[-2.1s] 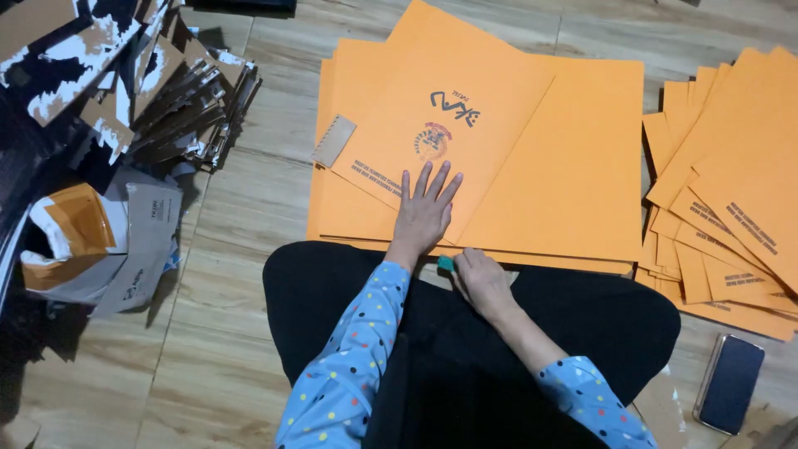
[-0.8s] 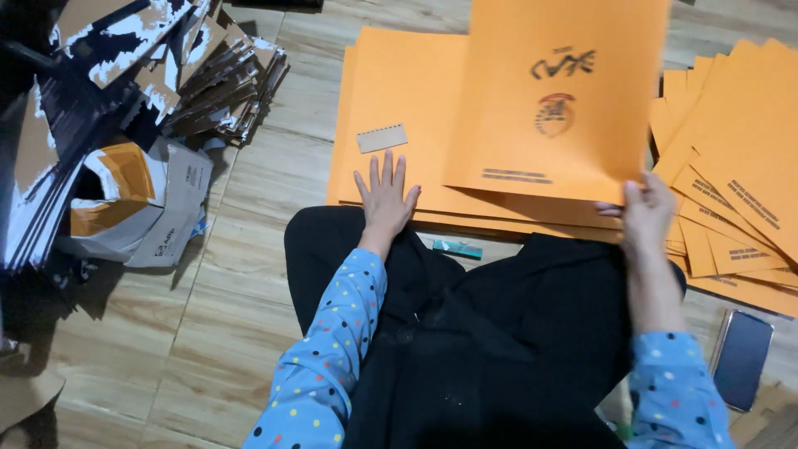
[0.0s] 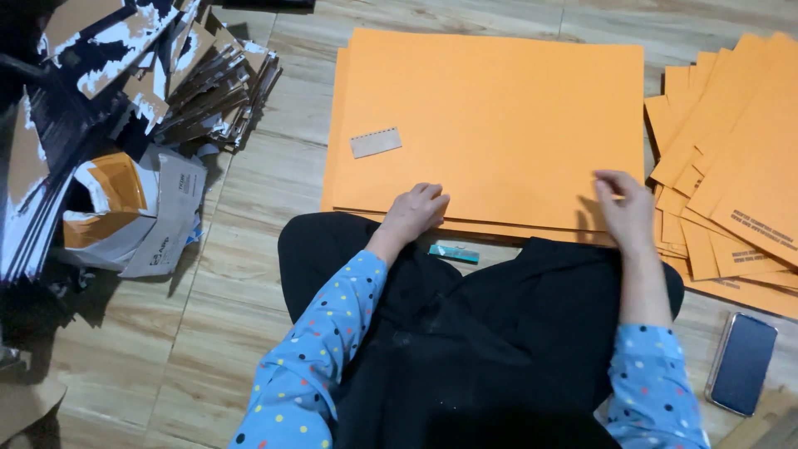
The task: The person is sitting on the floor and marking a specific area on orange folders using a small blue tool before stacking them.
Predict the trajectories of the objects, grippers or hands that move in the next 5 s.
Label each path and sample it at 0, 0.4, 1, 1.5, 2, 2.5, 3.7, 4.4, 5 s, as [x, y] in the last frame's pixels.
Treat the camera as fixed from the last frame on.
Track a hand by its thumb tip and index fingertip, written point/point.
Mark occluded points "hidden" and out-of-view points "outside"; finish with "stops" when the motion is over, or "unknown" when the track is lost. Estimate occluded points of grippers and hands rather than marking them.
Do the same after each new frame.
orange printed folder: [493, 127] [493, 127] [489, 129] [498, 123] [489, 141] [485, 140] [517, 55] [532, 74] [498, 152]
small cardboard strip: [375, 142] [375, 142] [375, 142] [375, 142] [377, 150] [299, 156] hidden [282, 184] [282, 184]
left hand: [438, 212]/[442, 201] [431, 215]/[430, 214] [432, 214]/[433, 212] [431, 210]/[440, 201] [368, 163]/[358, 135] [307, 168]/[289, 150] [307, 62]/[304, 38] [355, 138]/[346, 113] [405, 184]/[399, 173]
right hand: [599, 185]/[598, 176] [604, 184]/[596, 179] [651, 190]/[643, 182] [720, 179]/[669, 163] [625, 209]/[634, 209] [626, 196]/[638, 203] [688, 176]/[712, 143] [674, 184]/[688, 171] [534, 169]/[542, 156]

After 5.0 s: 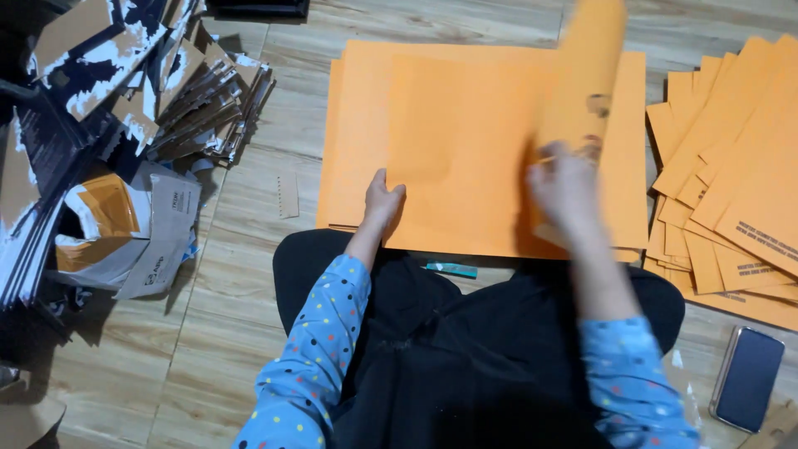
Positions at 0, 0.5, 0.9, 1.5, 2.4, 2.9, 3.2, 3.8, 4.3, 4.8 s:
orange printed folder: [499, 152] [465, 146] [466, 140] [466, 138] [462, 135] [465, 138] [464, 140] [463, 139] stops
small cardboard strip: [288, 195] [288, 195] [288, 195] [288, 195] [284, 201] [350, 188] [384, 206] stops
left hand: [405, 187]/[400, 176] [418, 189]/[407, 188] [411, 180]/[405, 180] [394, 181]/[387, 175] [294, 206]/[266, 204] [340, 184]/[329, 164] [398, 224]/[385, 174] [388, 245]/[382, 186] stops
right hand: [536, 170]/[543, 157] [416, 214]/[429, 205] [487, 189]/[521, 143] [481, 186]/[517, 143] [479, 186]/[516, 143] [481, 187]/[518, 145] [480, 187]/[515, 145] [480, 186]/[514, 144] [479, 183]/[512, 142] [473, 182]/[504, 140]

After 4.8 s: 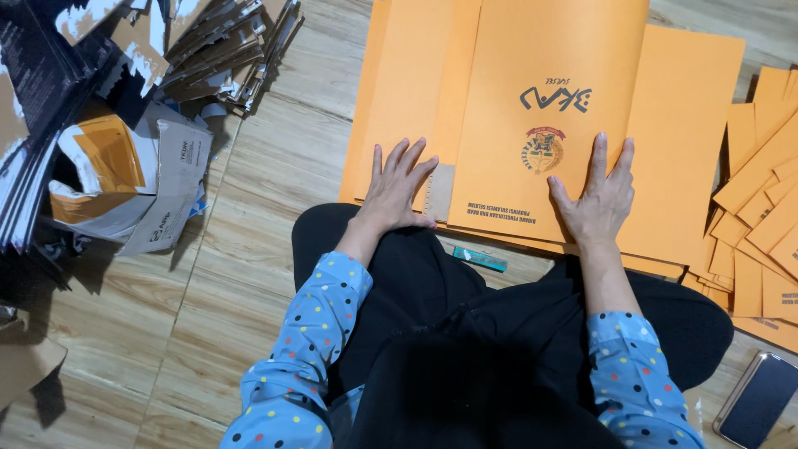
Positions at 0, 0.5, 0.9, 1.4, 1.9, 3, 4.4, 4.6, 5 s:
left hand: [431, 228]/[435, 161] [432, 229]/[434, 161] [430, 229]/[434, 162] [430, 229]/[432, 162] [450, 209]/[434, 162] [451, 229]/[433, 162] [454, 219]/[433, 162] [456, 221]/[432, 163] [447, 216]/[433, 162]
right hand: [547, 177]/[601, 134] [532, 180]/[580, 134] [530, 181]/[575, 136] [531, 183]/[575, 137] stops

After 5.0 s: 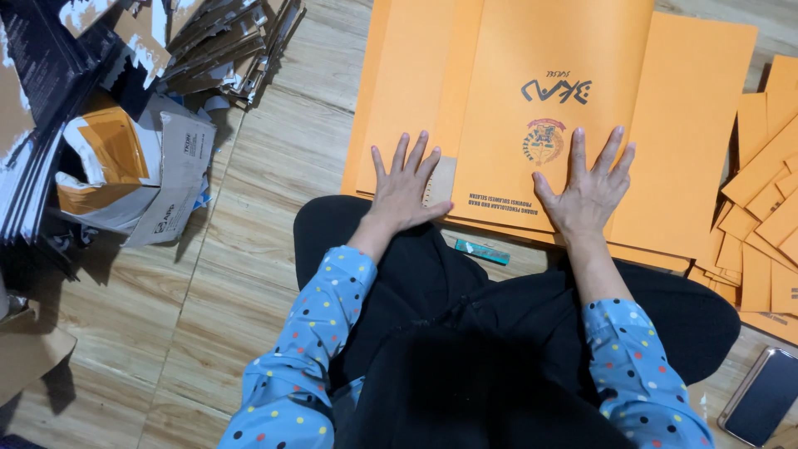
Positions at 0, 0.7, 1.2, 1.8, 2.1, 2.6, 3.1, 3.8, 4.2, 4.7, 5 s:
left hand: [449, 207]/[435, 152] [442, 217]/[436, 151] [440, 219]/[435, 150] [443, 219]/[437, 151] [443, 218]/[437, 151] [443, 216]/[432, 147] [452, 220]/[446, 176] [454, 213]/[445, 183] stops

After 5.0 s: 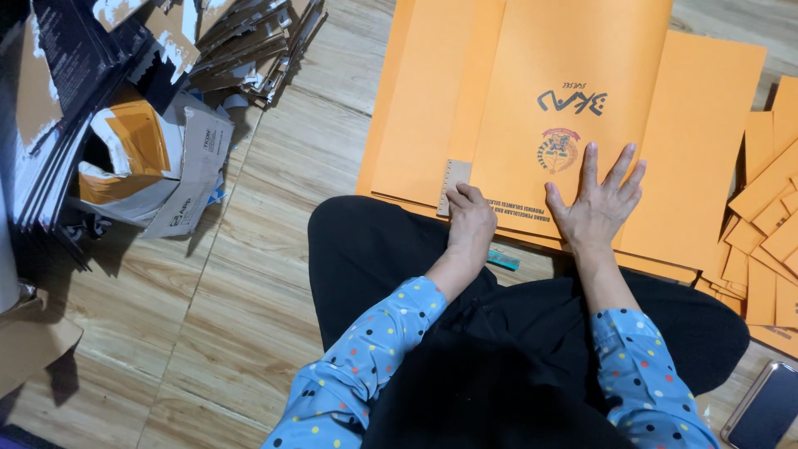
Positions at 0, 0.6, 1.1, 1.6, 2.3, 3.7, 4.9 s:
left hand: [471, 204]/[465, 192] [469, 203]/[463, 191] [463, 199]/[464, 191] [464, 200]/[463, 194] [465, 199]/[463, 194] [533, 184]/[558, 167] [534, 197]/[551, 169]
right hand: [548, 181]/[589, 143] [546, 180]/[588, 142] [548, 183]/[592, 144] [551, 184]/[593, 145] [553, 186]/[593, 150] [625, 192]/[700, 187] [657, 58]/[734, 26]

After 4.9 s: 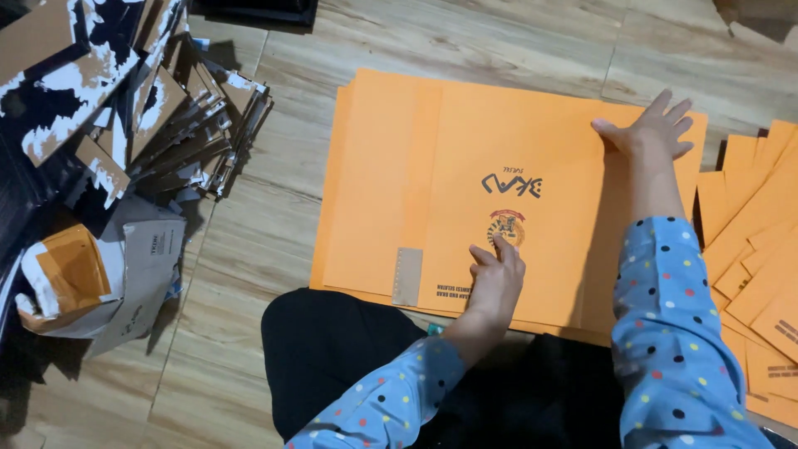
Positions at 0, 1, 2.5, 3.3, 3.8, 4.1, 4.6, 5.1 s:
orange printed folder: [505, 202] [509, 193] [479, 187] [475, 175] [475, 176] [474, 179] [473, 169] [478, 170]
small teal lighter-like tool: [435, 329] hidden [509, 320] [612, 106] [550, 203] [494, 315] [484, 326] [486, 348]
left hand: [490, 272]/[505, 242] [510, 256]/[518, 242] [472, 307]/[502, 244] [471, 302]/[492, 232] [467, 305]/[494, 239] [462, 286]/[493, 233] [465, 283]/[480, 241] [471, 280]/[483, 241]
right hand: [598, 128]/[670, 95] [577, 342]/[635, 293] [529, 323]/[520, 305] [624, 124]/[626, 110] [559, 216]/[563, 206] [508, 313]/[508, 302] [509, 331]/[501, 315] [514, 344]/[505, 336]

